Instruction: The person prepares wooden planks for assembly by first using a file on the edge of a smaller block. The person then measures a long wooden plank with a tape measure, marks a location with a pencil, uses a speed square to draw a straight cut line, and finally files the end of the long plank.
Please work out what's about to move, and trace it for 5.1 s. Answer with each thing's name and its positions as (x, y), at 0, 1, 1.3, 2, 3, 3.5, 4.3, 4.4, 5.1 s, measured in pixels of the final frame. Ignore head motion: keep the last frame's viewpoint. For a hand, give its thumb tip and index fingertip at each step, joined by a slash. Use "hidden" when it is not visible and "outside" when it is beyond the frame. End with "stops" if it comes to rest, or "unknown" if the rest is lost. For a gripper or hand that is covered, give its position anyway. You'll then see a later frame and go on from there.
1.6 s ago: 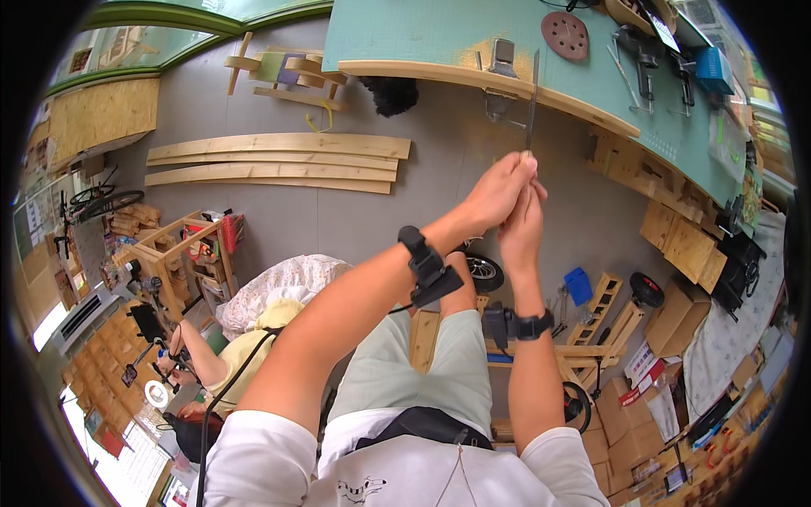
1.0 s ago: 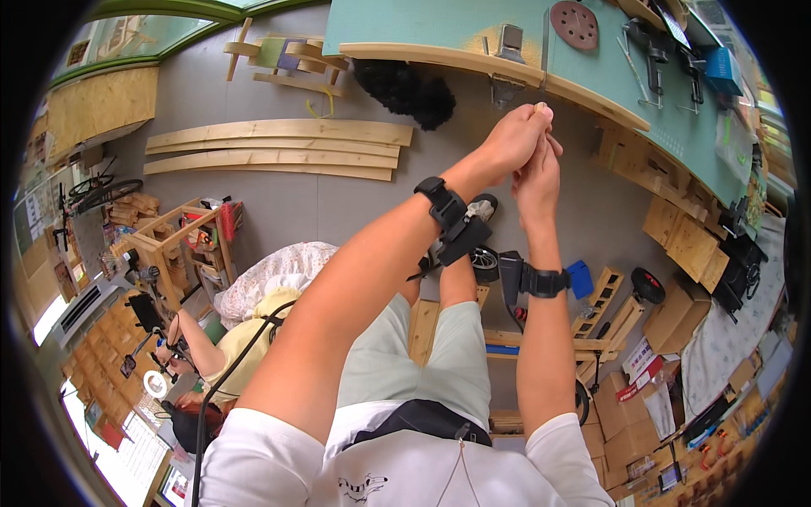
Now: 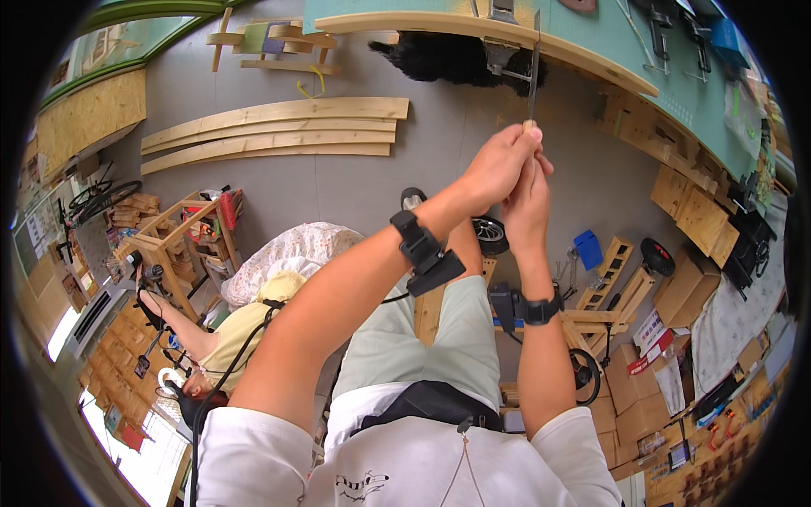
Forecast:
wood-handled hand saw: (532, 99) (540, 44) (536, 93) (537, 46) (536, 47) (533, 49) (533, 55) (534, 58) (532, 84)
left hand: (538, 125)/(540, 151) (545, 61)/(548, 89) (544, 121)/(544, 146) (543, 62)/(546, 92) (543, 65)/(545, 94) (540, 69)/(542, 98) (540, 79)/(538, 106) (541, 79)/(540, 106) (534, 104)/(534, 130)
right hand: (531, 149)/(505, 151) (543, 82)/(515, 102) (540, 147)/(513, 144) (545, 88)/(513, 104) (542, 85)/(515, 92) (541, 89)/(513, 105) (541, 99)/(509, 110) (537, 100)/(508, 109) (535, 132)/(516, 124)

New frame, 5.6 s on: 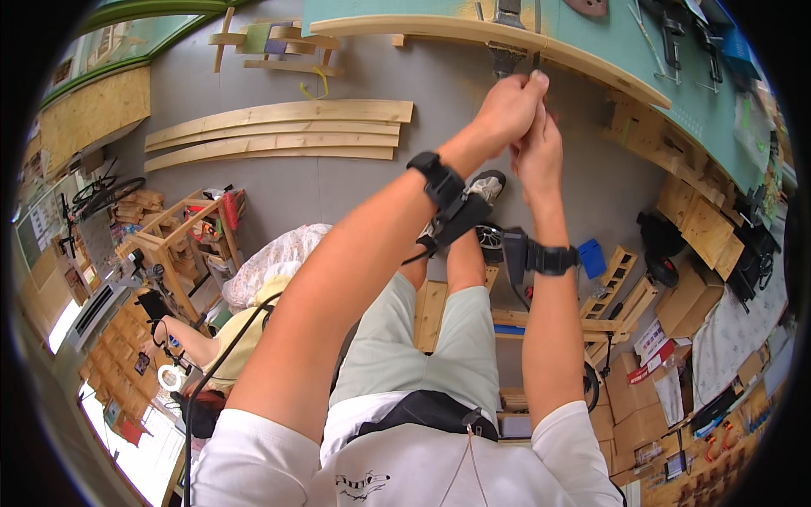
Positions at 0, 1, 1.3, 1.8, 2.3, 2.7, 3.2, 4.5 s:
wood-handled hand saw: (536, 58) (520, 86) (535, 55) (541, 90) (545, 99) (544, 88) (601, 61) outside
medium wooden board: (444, 27) (444, 27) (444, 27) (444, 27) (444, 27) (444, 27) (444, 27) (427, 16)
short wooden offcut: hidden hidden hidden hidden hidden (610, 69) (618, 27) outside
left hand: (541, 81)/(541, 106) (529, 109)/(526, 131) (537, 76)/(534, 103) (570, 53)/(560, 31) (557, 62)/(551, 49) (556, 62)/(553, 49) (554, 25)/(547, 10) (406, 63)/(432, 46)
right hand: (535, 110)/(509, 115) (528, 130)/(503, 143) (539, 96)/(511, 117) (527, 99)/(505, 121) (519, 132)/(504, 150) (516, 135)/(498, 154) (552, 126)/(546, 129) (513, 111)/(516, 109)

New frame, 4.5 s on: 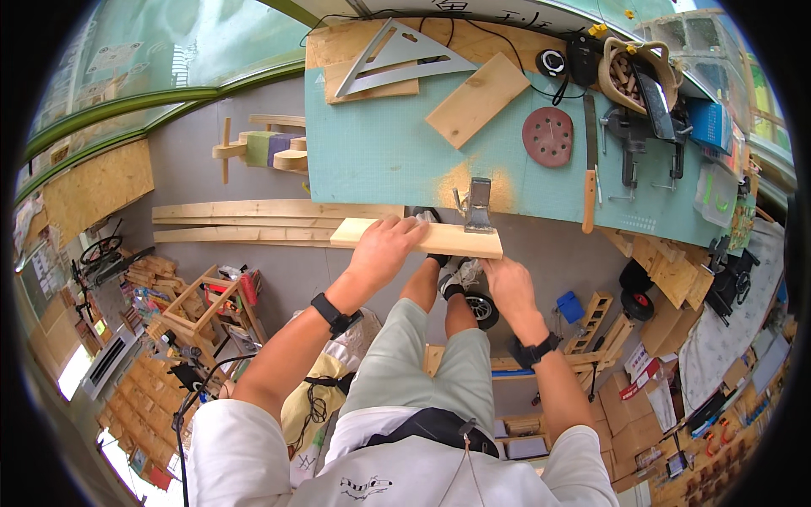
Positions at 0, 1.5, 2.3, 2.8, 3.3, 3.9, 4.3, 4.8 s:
medium wooden board: (418, 237) (412, 146) (415, 145) (411, 146) (414, 143) (406, 146) (408, 147) (405, 141)
round sanding disc: (549, 136) (500, 128) (494, 129) (522, 113) (487, 104) (491, 145) (523, 169) (558, 188)
left hand: (403, 242)/(421, 223) (423, 153)/(425, 111) (422, 152)/(427, 109) (415, 153)/(420, 111) (418, 150)/(424, 108) (411, 155)/(416, 111) (414, 153)/(417, 111) (424, 161)/(404, 109)
right hand: (483, 265)/(487, 258) (514, 146)/(487, 129) (511, 152)/(484, 126) (533, 127)/(510, 108) (510, 116)/(485, 93) (491, 141)/(482, 120) (535, 177)/(523, 155) (563, 188)/(559, 174)

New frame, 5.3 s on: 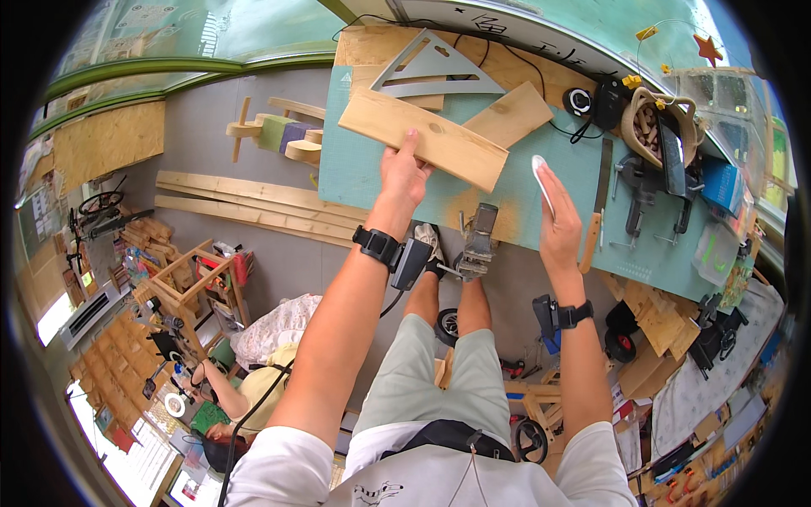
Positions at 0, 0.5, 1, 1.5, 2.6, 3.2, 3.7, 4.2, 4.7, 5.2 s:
medium wooden board: (423, 137) (428, 139) (428, 141) (418, 150) (418, 151) (413, 143) (410, 144) (422, 146) (413, 171) (416, 85)
round sanding disc: (542, 184) (515, 185) (496, 213) (549, 184) (511, 138) (516, 198) (493, 155) (544, 133) (579, 198) (589, 190)
left hand: (414, 130)/(408, 127) (427, 136)/(410, 130) (425, 136)/(409, 130) (440, 187)/(429, 182) (444, 174)/(465, 128) (437, 168)/(458, 121) (440, 168)/(457, 119) (446, 165)/(468, 122) (429, 133)/(449, 150) (459, 105)/(464, 47)
right hand: (550, 196)/(547, 168) (519, 204)/(497, 180) (513, 220)/(492, 195) (549, 194)/(549, 167) (514, 148)/(507, 127) (520, 209)/(504, 187) (495, 165)/(479, 144) (554, 147)/(544, 122) (585, 194)/(588, 184) (600, 229)/(616, 215)

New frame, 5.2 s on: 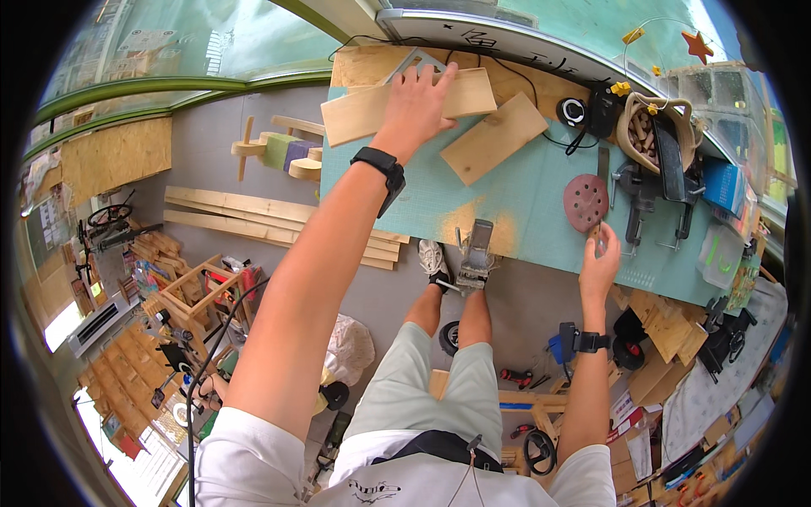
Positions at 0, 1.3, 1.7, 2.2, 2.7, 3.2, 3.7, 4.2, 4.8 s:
long wooden plank: (279, 207) (279, 207) (307, 213) (278, 282) (366, 276) (486, 302) (540, 292) (539, 266) (536, 245)
left hand: (452, 122)/(453, 64) (395, 263)/(393, 246) (394, 230)/(397, 214) (356, 308)/(365, 273) (375, 291)/(367, 270) (327, 243)/(342, 234) (308, 262)/(325, 250) (541, 286)/(547, 275) (575, 270)/(578, 265)
right hand: (598, 239)/(614, 224) (539, 272)/(542, 265) (531, 281)/(531, 282) (515, 287)/(513, 282) (610, 335)/(615, 315) (698, 380)/(694, 355) (663, 333)/(651, 314) (691, 303)/(687, 295) (588, 275)/(589, 270)

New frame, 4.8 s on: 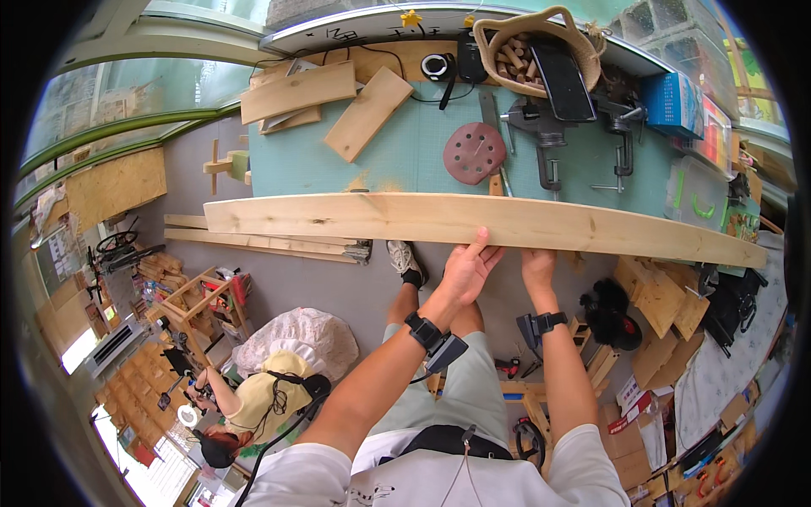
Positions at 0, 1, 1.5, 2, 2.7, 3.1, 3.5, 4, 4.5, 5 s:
long wooden plank: (488, 219) (473, 213) stops
black tape measure: (436, 66) (444, 69) (389, 241) (285, 269) (302, 221) (327, 219) (381, 217) (348, 222) (343, 219) (338, 220)
white pencil: hidden (554, 359) (419, 292) (296, 285) (349, 239) (353, 237) (393, 238) (390, 238) (333, 247) (321, 228)
left hand: (480, 227)/(491, 224) (431, 78)/(445, 58) (380, 218)/(391, 218) (291, 258)/(299, 257) (218, 213)/(220, 211) (221, 216)/(223, 214) (256, 212)/(254, 203) (286, 210)/(284, 194) stops
right hand: (525, 239)/(528, 233) (528, 339)/(526, 333) (394, 281)/(405, 230) (288, 282)/(279, 251) (345, 225)/(341, 208) (350, 224)/(350, 205) (389, 222)/(390, 203) (386, 224)/(385, 207) (319, 212)/(321, 199) (297, 216)/(301, 212)

